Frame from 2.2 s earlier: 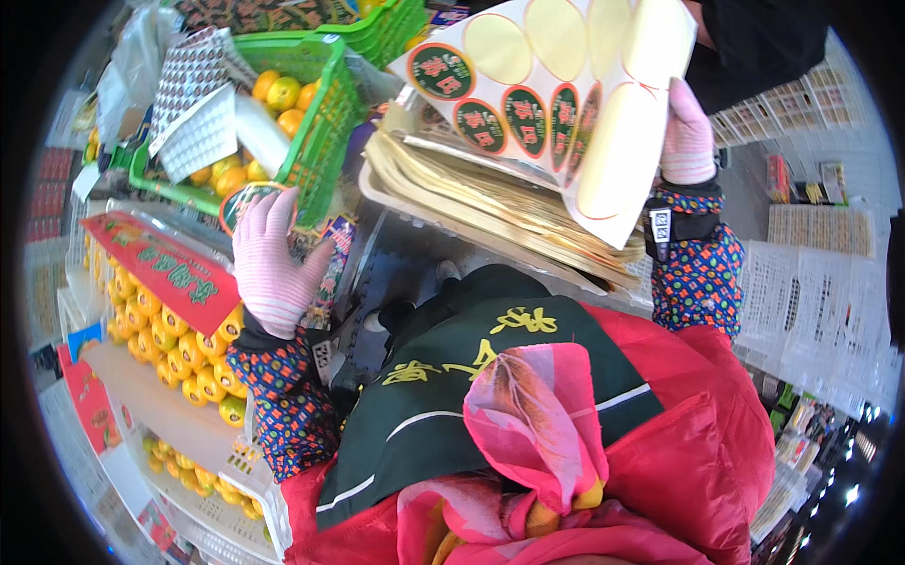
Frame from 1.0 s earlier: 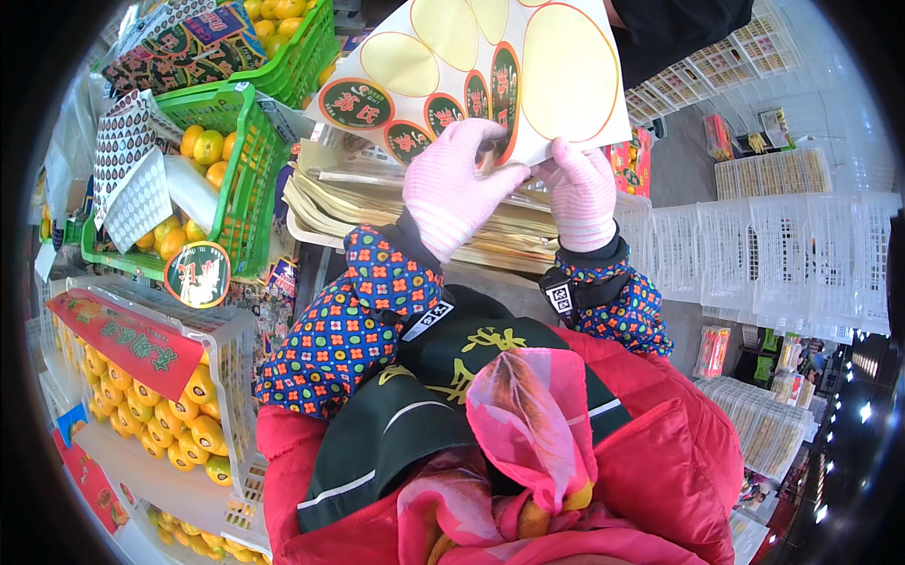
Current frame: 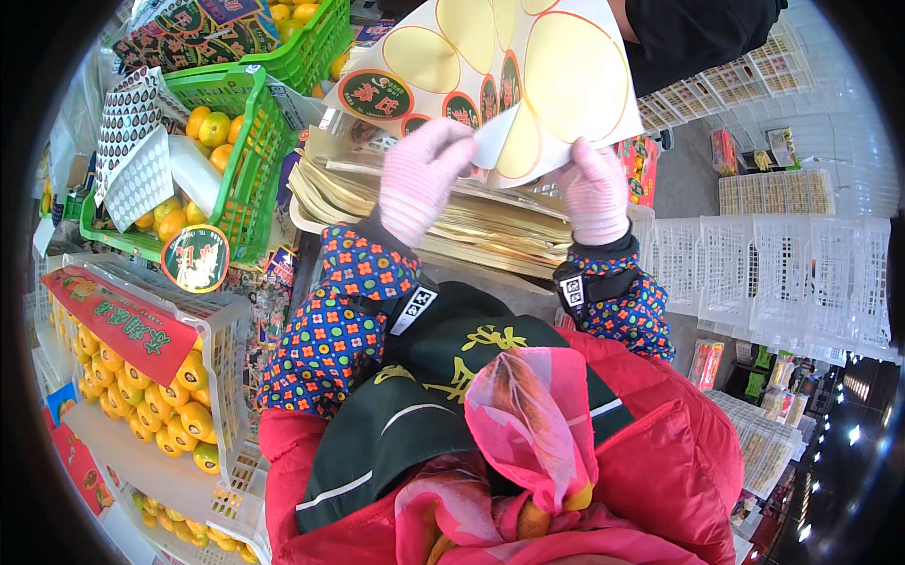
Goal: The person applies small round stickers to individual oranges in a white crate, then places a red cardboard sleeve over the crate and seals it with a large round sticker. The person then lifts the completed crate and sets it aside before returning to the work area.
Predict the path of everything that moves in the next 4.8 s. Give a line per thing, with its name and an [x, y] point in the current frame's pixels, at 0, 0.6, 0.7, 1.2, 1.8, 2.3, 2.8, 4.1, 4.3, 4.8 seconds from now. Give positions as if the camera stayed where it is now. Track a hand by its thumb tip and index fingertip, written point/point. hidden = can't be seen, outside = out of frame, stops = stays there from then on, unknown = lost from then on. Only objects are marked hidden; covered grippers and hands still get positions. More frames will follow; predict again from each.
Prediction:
white backing sheet of oval stickers: [488, 85] [380, 52] stops
large green oval sticker: [493, 137] [275, 126] [270, 156] [262, 193] [144, 127] [101, 169] [102, 264] [92, 273] stops
crate of oranges with red cardboard sleeve: [137, 374] [137, 374] [137, 374] [137, 374] [137, 374] [148, 290] [149, 285] stops
left hand: [470, 145]/[473, 141] [251, 175]/[251, 163] [251, 202]/[249, 185] [264, 265]/[254, 232] [105, 362]/[81, 353] [115, 360]/[116, 354] [116, 303]/[96, 316] [113, 299]/[84, 305] unknown
right hand: [561, 146]/[564, 115] [675, 123]/[701, 118] [628, 109]/[645, 89] [278, 156]/[265, 158] [171, 112]/[158, 127] [123, 168]/[117, 178] [107, 231]/[107, 230] [93, 240]/[94, 241] [93, 239]/[94, 240] [99, 239]/[88, 230]

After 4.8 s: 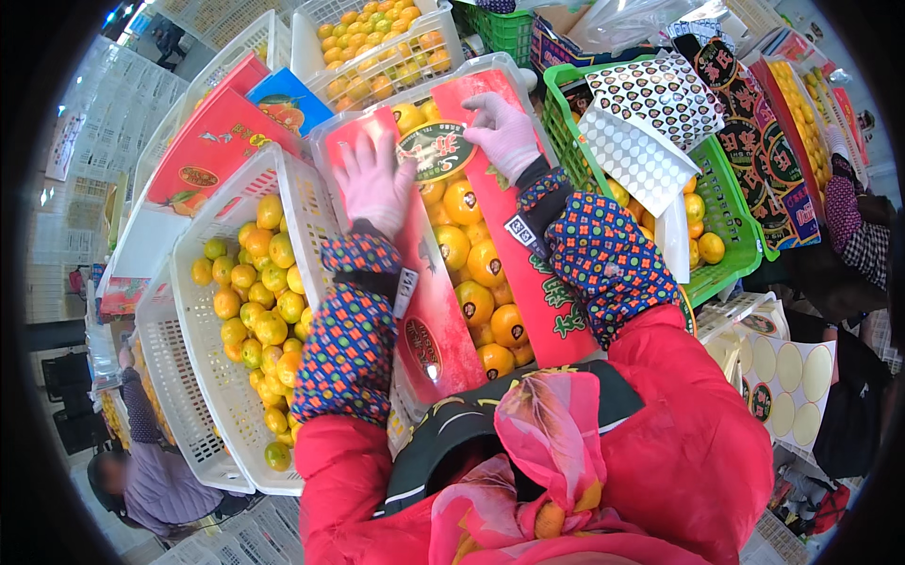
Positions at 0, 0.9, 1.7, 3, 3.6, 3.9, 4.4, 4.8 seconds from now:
large green oval sticker: [669, 335] [669, 335] [669, 335] [506, 302] [485, 268] [516, 245] [499, 305] [499, 309]
left hand: [411, 159]/[385, 130] [449, 95]/[431, 93] [451, 149]/[451, 101] [444, 288]/[445, 257] [440, 269]/[446, 266] [434, 249]/[427, 219] [461, 276]/[443, 223] [471, 304]/[450, 237]
right hand: [466, 135]/[465, 110] [476, 134]/[479, 114] [670, 141]/[661, 129] [552, 288]/[546, 272] [529, 304]/[530, 259] [553, 268]/[555, 255] [516, 288]/[520, 282] [524, 296]/[525, 282]

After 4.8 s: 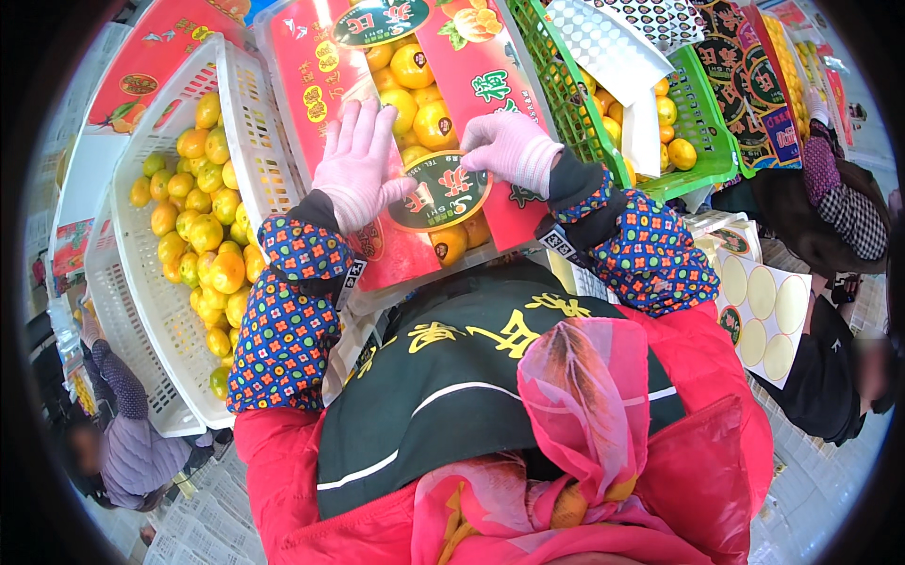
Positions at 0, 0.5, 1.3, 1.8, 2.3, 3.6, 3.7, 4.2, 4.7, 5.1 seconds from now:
large green oval sticker: [437, 191] [441, 185] [469, 162] stops
left hand: [409, 180]/[388, 108] [411, 190]/[391, 105] [405, 125]/[404, 81] [445, 104]/[440, 87] [446, 106]/[450, 86] [394, 9]/outside [395, 16]/outside [433, 6]/outside [443, 51]/[463, 9] [317, 119]/[303, 68]
right hand: [468, 169]/[468, 156] [495, 151]/[503, 134] [491, 162]/[505, 167] [495, 157]/[508, 161] [500, 156]/[511, 158] [505, 149]/[516, 85] [503, 149]/[511, 83] [582, 198]/[599, 158] [629, 294]/[627, 288] [624, 267]/[621, 264]

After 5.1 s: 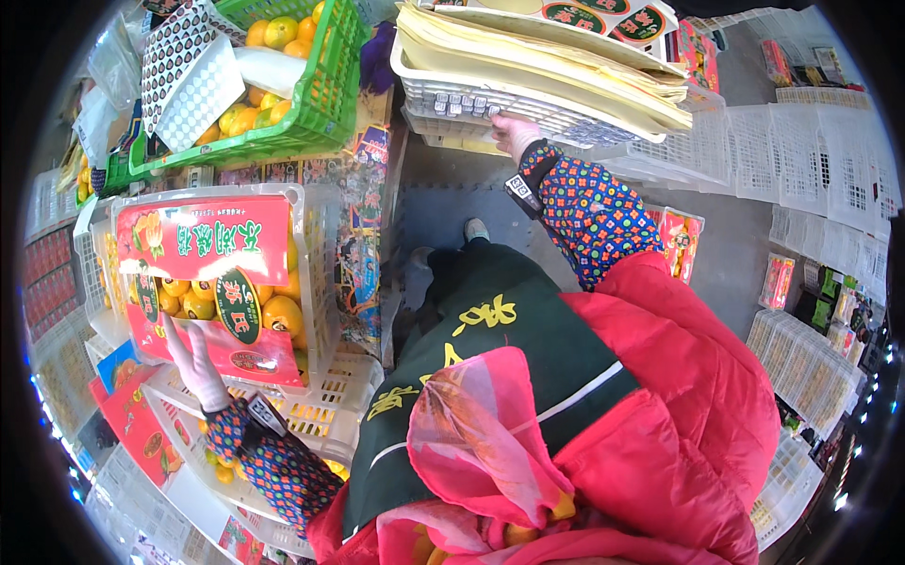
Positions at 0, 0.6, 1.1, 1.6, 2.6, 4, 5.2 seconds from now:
large green oval sticker: [147, 294] [147, 294] [147, 294] [147, 294] [142, 285] [248, 246] hidden
large green oval sticker: [238, 305] [238, 305] [238, 305] [238, 305] [252, 290] [399, 283] hidden
crate of oranges with red cardboard sleeve: [205, 290] [205, 290] [205, 290] [205, 290] [202, 263] [339, 241] [393, 221]
small white label: hidden hidden [401, 185] hidden hidden hidden [448, 216]
left hand: [188, 326]/[165, 314] [216, 407]/[196, 406] [242, 397]/[216, 401] [247, 394]/[219, 398] [142, 210]/[141, 205] [208, 227]/[214, 224] [355, 152]/[303, 117]
right hand: [490, 117]/[493, 114] [492, 100]/[493, 103] [411, 184]/[408, 187] [313, 273]/[329, 268] [315, 242]/[319, 235] [516, 233]/[518, 229] [614, 218]/[607, 215]

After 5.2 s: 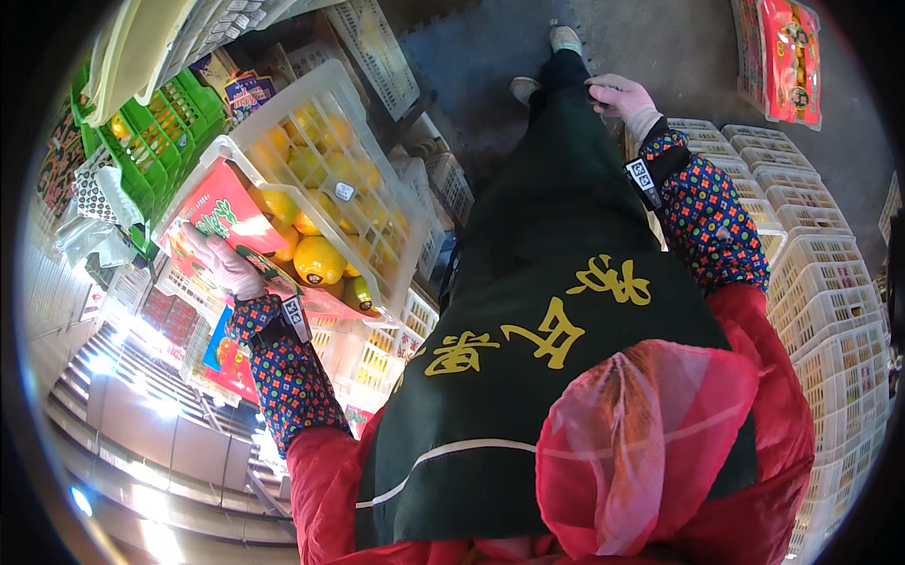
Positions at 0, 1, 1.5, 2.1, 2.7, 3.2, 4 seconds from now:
large green oval sticker: hidden hidden [244, 210] [278, 193] [426, 55] hidden hidden
large green oval sticker: hidden [294, 240] [381, 126] [441, 77] [583, 41] hidden hidden
crate of oranges with red cardboard sleeve: [290, 233] [281, 231] [314, 152] [353, 121] [430, 50] [449, 42] [448, 35]
left hand: [213, 237]/[184, 223] [225, 200]/[191, 195] [221, 206]/[229, 200] [244, 216]/[247, 207] [188, 310]/[186, 284] [198, 295]/[198, 280] [205, 287]/[204, 269]
right hand: [590, 85]/[585, 81] [377, 192]/[358, 173] [430, 111]/[438, 99] [486, 17]/[484, 13] outside outside outside

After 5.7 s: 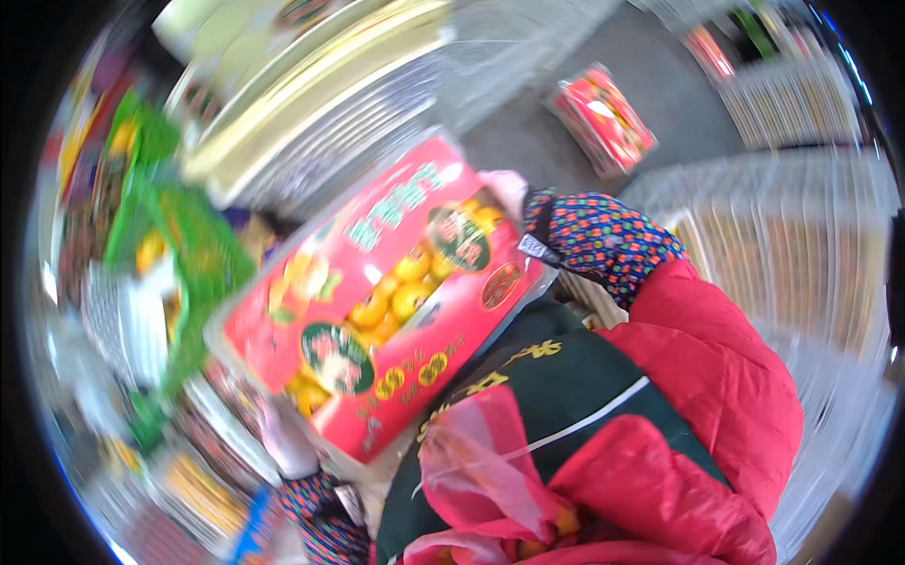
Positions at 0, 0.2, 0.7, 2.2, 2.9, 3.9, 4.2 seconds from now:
large green oval sticker: [337, 359] [376, 323] [371, 272] [329, 225] [337, 264] [333, 253] [333, 253]
large green oval sticker: [458, 239] [510, 193] [509, 173] [480, 164] [479, 202] [474, 193] [474, 193]
crate of oranges with red cardboard sleeve: [389, 297] [440, 253] [435, 226] [395, 188] [400, 230] [392, 226] [392, 226]
left hand: [285, 405]/[278, 394] [288, 381]/[295, 375] [317, 324]/[326, 316] [288, 239]/[295, 240] [299, 282]/[307, 281] [326, 408]/[359, 394] [339, 456]/[359, 429]
right hand: [472, 195]/[476, 204] [502, 152]/[502, 164] [548, 148]/[548, 156] [536, 118]/[538, 124] [544, 163]/[547, 170] [614, 230]/[616, 226] [572, 223]/[572, 225]

